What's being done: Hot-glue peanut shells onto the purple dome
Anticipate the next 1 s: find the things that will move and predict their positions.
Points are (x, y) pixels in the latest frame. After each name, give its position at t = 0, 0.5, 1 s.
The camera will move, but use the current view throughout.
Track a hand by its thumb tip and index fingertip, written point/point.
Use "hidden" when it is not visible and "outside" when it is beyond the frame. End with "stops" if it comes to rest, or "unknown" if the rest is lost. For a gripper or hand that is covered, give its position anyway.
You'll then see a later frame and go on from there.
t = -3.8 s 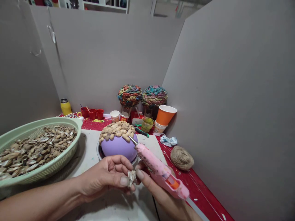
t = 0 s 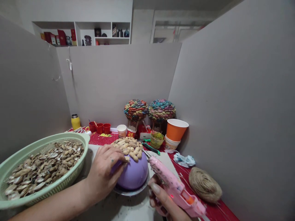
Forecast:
peanut shell: (127, 160) (111, 192) hidden
left hand: (123, 162)/(126, 163) (112, 163)/(115, 161) outside

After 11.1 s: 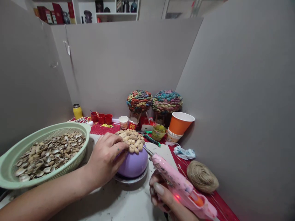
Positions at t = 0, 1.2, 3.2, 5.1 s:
pink hot glue gun: (180, 184) (176, 195) (145, 219) (147, 219)
peanut shell: (129, 148) (145, 202) (113, 193) (114, 191)
left hand: (125, 150)/(130, 147) (145, 195)/(146, 200) (113, 189)/(117, 187) (115, 191)/(116, 188)
right hand: (156, 186)/(151, 182) (149, 194)/(146, 199) outside outside

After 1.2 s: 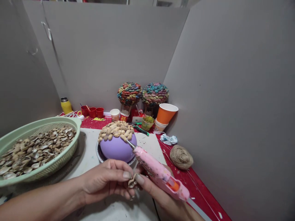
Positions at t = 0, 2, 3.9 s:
pink hot glue gun: (158, 172) (133, 196) (135, 195)
peanut shell: (133, 181) (105, 178) (106, 177)
left hand: (133, 175)/(134, 180) (104, 175)/(109, 173) (106, 177)/(108, 174)
right hand: (136, 174)/(135, 179) (127, 206)/(135, 209) (133, 197)/(142, 209)

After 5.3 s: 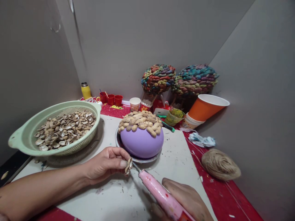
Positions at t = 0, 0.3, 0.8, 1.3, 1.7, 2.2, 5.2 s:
pink hot glue gun: (161, 195) (161, 195) (164, 198) (168, 201) (171, 203) (171, 200) hidden
peanut shell: (129, 166) (129, 165) (128, 164) (128, 163) (129, 164) (131, 172) hidden
left hand: (129, 165)/(130, 163) (128, 165)/(130, 162) (128, 164)/(130, 161) (128, 163)/(129, 160) (130, 164)/(130, 162) (134, 172)/(131, 170) outside

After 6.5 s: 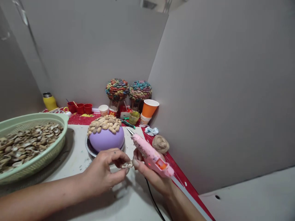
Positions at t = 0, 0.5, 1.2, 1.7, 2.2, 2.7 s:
pink hot glue gun: (150, 155) (145, 154) (145, 158) (142, 159) stops
peanut shell: (129, 165) (125, 161) (126, 162) (124, 161) (123, 162) (124, 165)
left hand: (125, 170)/(130, 168) (126, 167)/(132, 161) (125, 167)/(122, 159) (122, 163)/(120, 156) (125, 166)/(121, 159) (123, 167)/(123, 162)
right hand: (133, 158)/(139, 163) (129, 161)/(133, 169) (127, 163)/(130, 171) (125, 166)/(128, 172) (125, 166)/(126, 168) (127, 166)/(127, 174)

